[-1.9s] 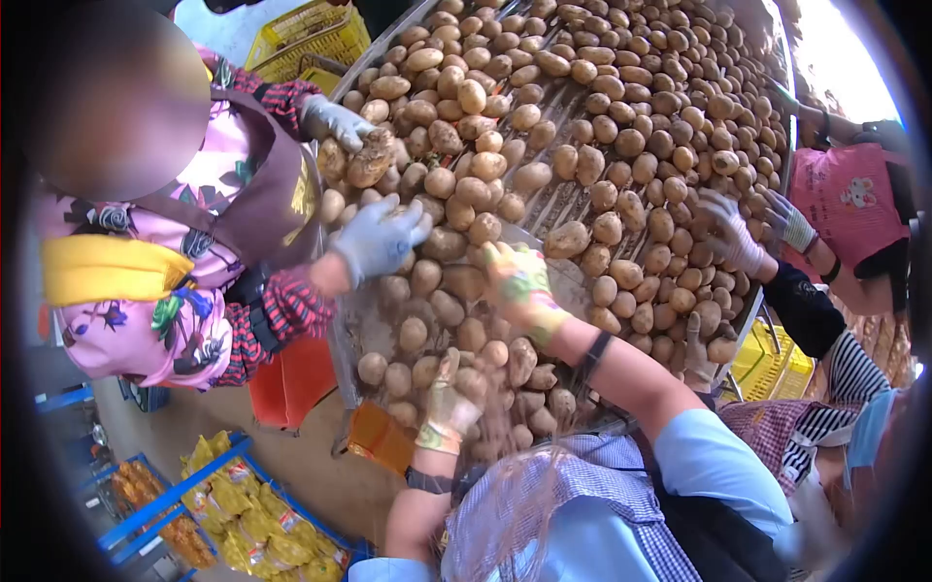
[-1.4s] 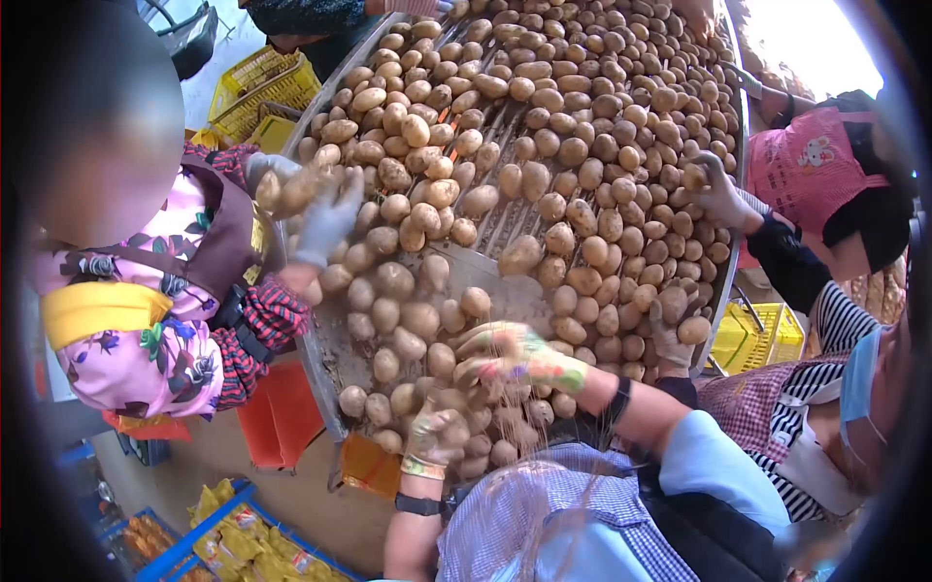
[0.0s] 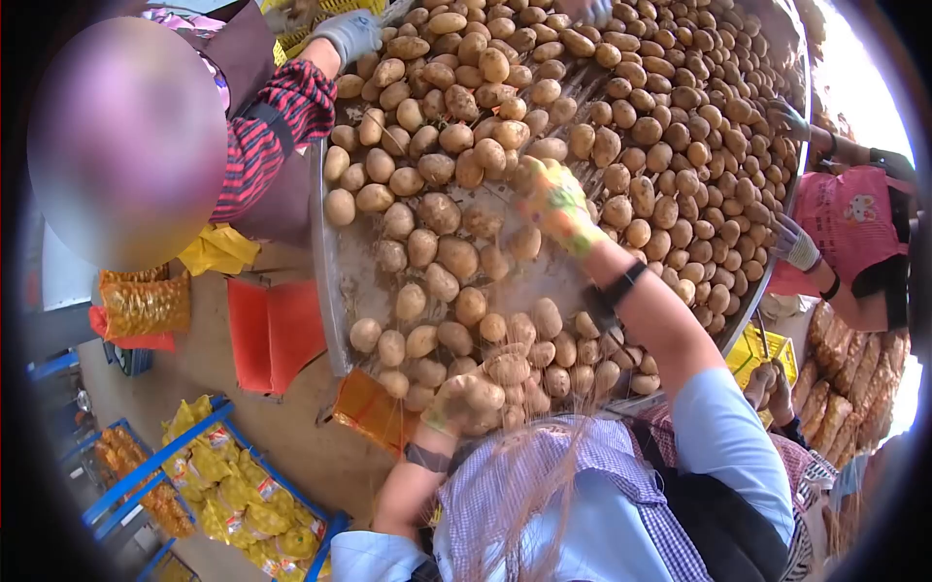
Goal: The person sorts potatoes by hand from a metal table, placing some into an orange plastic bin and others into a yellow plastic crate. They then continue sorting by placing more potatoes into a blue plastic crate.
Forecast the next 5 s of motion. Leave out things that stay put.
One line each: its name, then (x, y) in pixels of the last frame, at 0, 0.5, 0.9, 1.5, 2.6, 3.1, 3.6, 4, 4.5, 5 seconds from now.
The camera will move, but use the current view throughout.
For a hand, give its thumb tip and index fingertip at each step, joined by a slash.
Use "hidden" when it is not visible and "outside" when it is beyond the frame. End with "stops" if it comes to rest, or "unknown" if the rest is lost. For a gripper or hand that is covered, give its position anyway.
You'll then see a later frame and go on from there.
handful of potatoes: (485, 397) (455, 411) (416, 477) (345, 486) hidden hidden hidden hidden hidden hidden
small handful of potatoes: hidden hidden hidden hidden hidden hidden (501, 428) (539, 449) (610, 474) (647, 539)
left hand: (484, 394)/(501, 371) (423, 397)/(489, 382) (388, 466)/(433, 438) (321, 494)/(327, 463) (392, 435)/(387, 423) (453, 426)/(434, 399) (467, 437)/(451, 423) (487, 436)/(467, 405) (525, 435)/(514, 404) (606, 333)/(614, 307)
right hand: (521, 204)/(527, 176) (491, 304)/(494, 297) (418, 431)/(403, 397) (348, 494)/(328, 460) (466, 447)/(439, 408) (500, 390)/(490, 372) (494, 445)/(498, 407) (526, 433)/(509, 419) (620, 475)/(587, 445) (659, 527)/(655, 518)

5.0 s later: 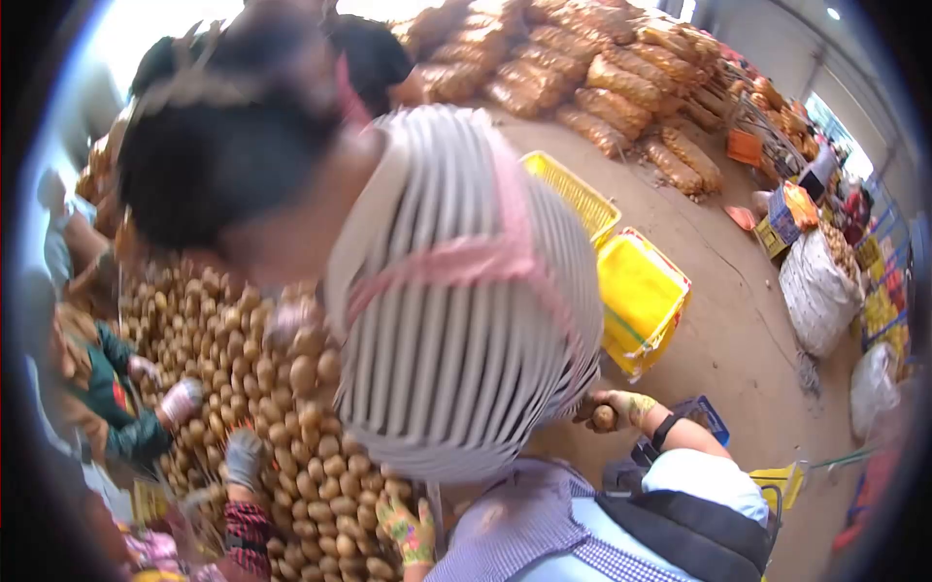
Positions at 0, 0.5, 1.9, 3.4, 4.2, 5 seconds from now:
left hand: (345, 474)/(330, 462) (277, 468)/(266, 458) outside outside (321, 566)/(308, 568) outside
right hand: (589, 405)/(576, 410) (617, 271)/(609, 281) (343, 573)/(311, 562) (332, 574)/(320, 570) (269, 516)/(260, 499) outside

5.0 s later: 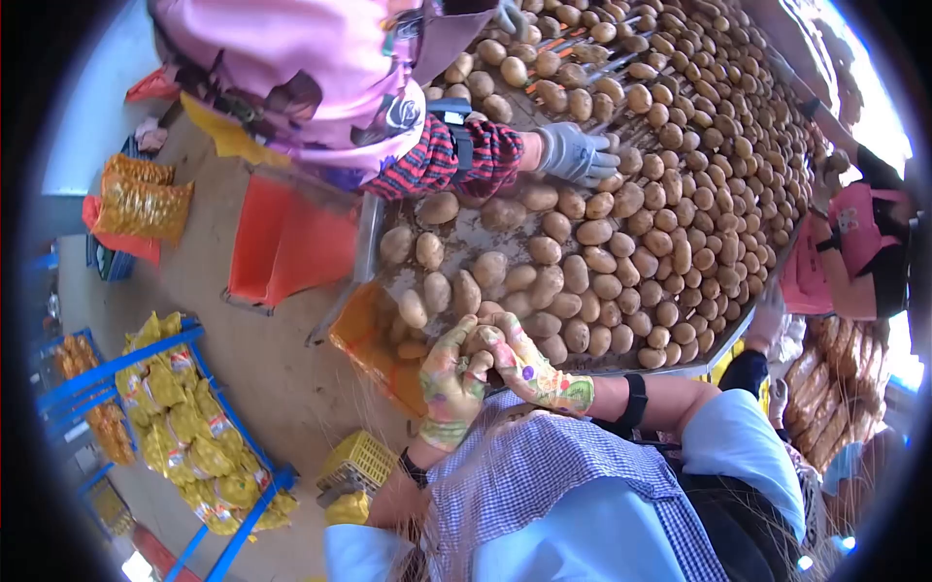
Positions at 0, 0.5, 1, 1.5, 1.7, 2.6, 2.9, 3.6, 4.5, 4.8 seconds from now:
large brown potato: (482, 343) (472, 357) (479, 353) (487, 358) (484, 363) (459, 364) hidden hidden hidden hidden
left hand: (488, 351)/(470, 319) (446, 349)/(462, 335) (445, 346)/(468, 328) (436, 358)/(457, 336) (462, 371)/(458, 331) (346, 393)/(336, 390) (424, 359)/(416, 345) (438, 333)/(421, 305) (528, 352)/(539, 299) (549, 349)/(553, 303)
right hand: (482, 337)/(482, 322) (468, 350)/(468, 333) (481, 347)/(480, 311) (518, 356)/(479, 331) (505, 370)/(473, 334) (462, 362)/(449, 347) (497, 326)/(500, 287) (533, 260)/(528, 240) (531, 337)/(503, 309) (637, 391)/(623, 382)

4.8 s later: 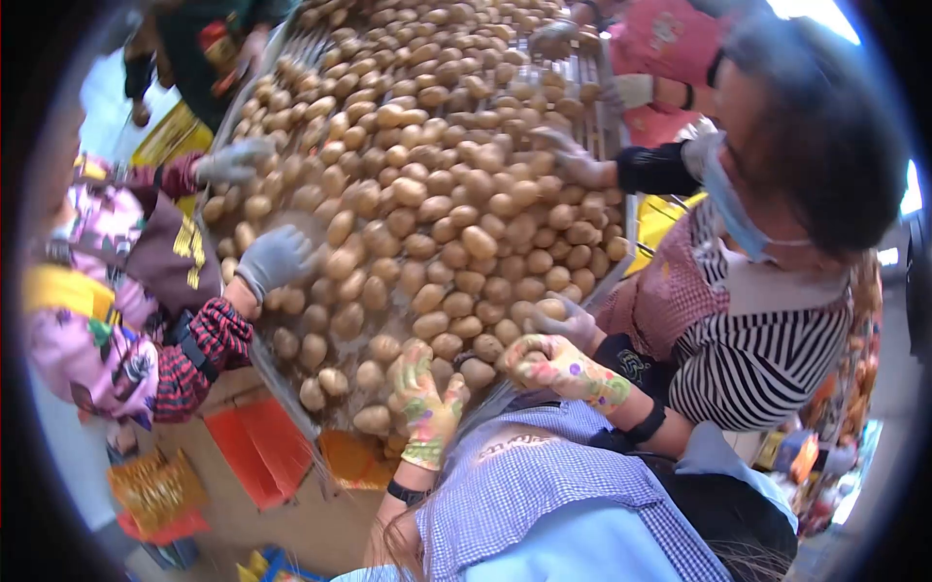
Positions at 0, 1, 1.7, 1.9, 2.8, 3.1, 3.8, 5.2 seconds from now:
handful of potatoes: hidden hidden hidden hidden (407, 434) (384, 444) (371, 436) (393, 467)
left hand: (455, 382)/(424, 350) (461, 368)/(440, 347) (370, 417)/(336, 408) (380, 414)/(341, 403) (367, 409)/(387, 391) (350, 430)/(367, 420) (361, 435)/(366, 389) (352, 471)/(380, 435)
right hand: (522, 369)/(512, 368) (603, 298)/(597, 299) (440, 381)/(435, 333) (415, 425)/(398, 390) (379, 375)/(347, 334) (407, 378)/(377, 354) (372, 399)/(365, 387) (384, 452)/(352, 432)

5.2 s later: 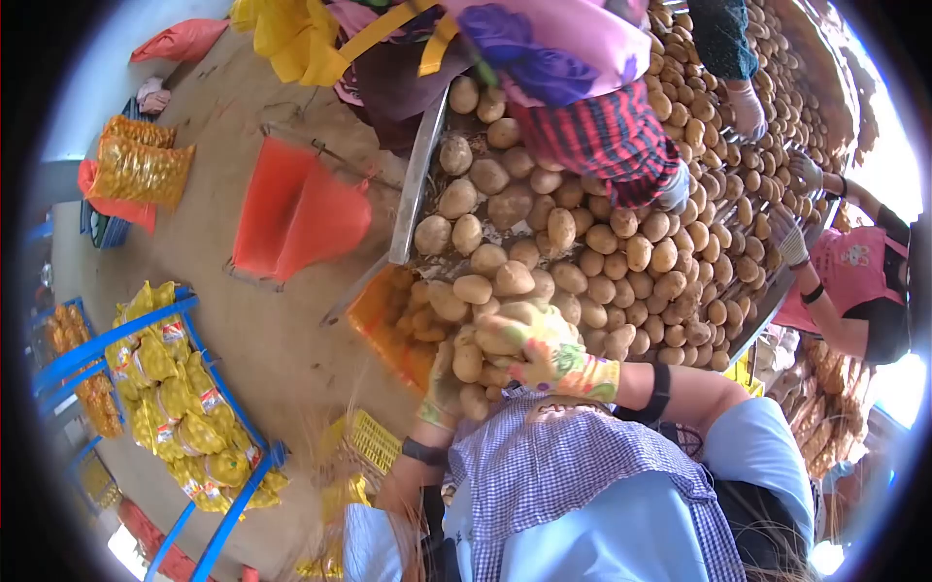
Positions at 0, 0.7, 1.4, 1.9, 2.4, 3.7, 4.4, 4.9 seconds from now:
handful of potatoes: hidden hidden hidden (461, 372) (459, 353) (258, 230) hidden hidden
left hand: (430, 339)/(489, 328) (255, 241)/(256, 237) (486, 282)/(469, 266) (415, 350)/(457, 355) (420, 344)/(455, 337) (241, 252)/(261, 248) (466, 331)/(454, 297) (426, 306)/(399, 304)
right hand: (500, 355)/(486, 307) (437, 264)/(434, 238) (590, 293)/(568, 295) (501, 302)/(490, 286) (512, 345)/(503, 314) (372, 332)/(347, 275) (522, 310)/(521, 254) (529, 266)/(521, 244)

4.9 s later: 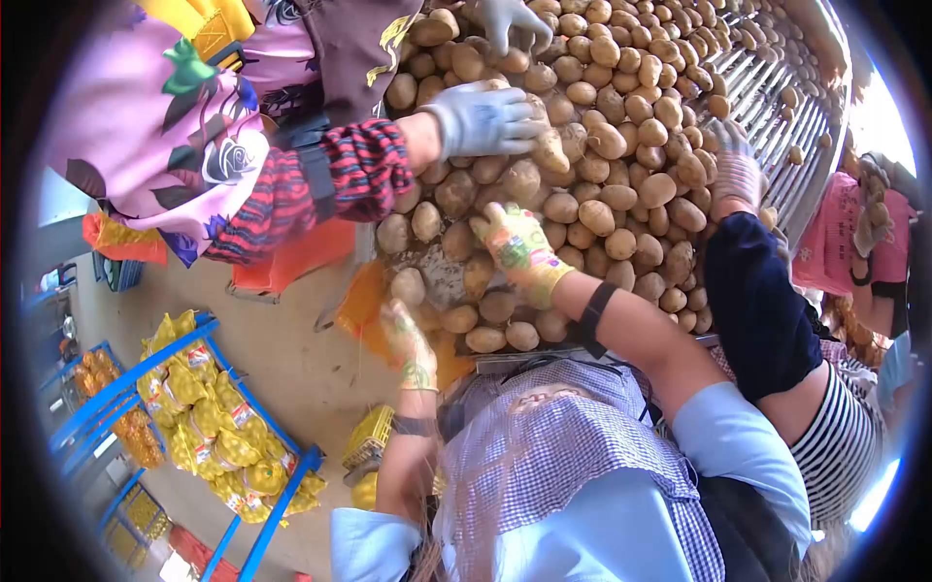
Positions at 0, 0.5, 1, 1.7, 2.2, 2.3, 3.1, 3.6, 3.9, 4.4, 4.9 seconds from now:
handful of potatoes: hidden (449, 347) (456, 312) (412, 360) (413, 330) (419, 322) (236, 240) hidden hidden hidden hidden
left hand: (402, 300)/(383, 300) (418, 326)/(440, 321) (476, 321)/(451, 293) (373, 349)/(405, 332) (380, 314)/(414, 302) (384, 303)/(419, 293) (216, 266)/(235, 254) (481, 240)/(458, 196) (456, 301)/(415, 272) (495, 261)/(469, 218) (496, 277)/(468, 243)
right hand: (492, 247)/(480, 226) (551, 272)/(532, 240) (538, 246)/(545, 211) (487, 313)/(462, 289) (451, 291)/(435, 271) (450, 287)/(436, 273) (274, 266)/(274, 243) (510, 287)/(496, 237) (496, 243)/(481, 210) (529, 298)/(512, 268) (578, 164)/(563, 135)

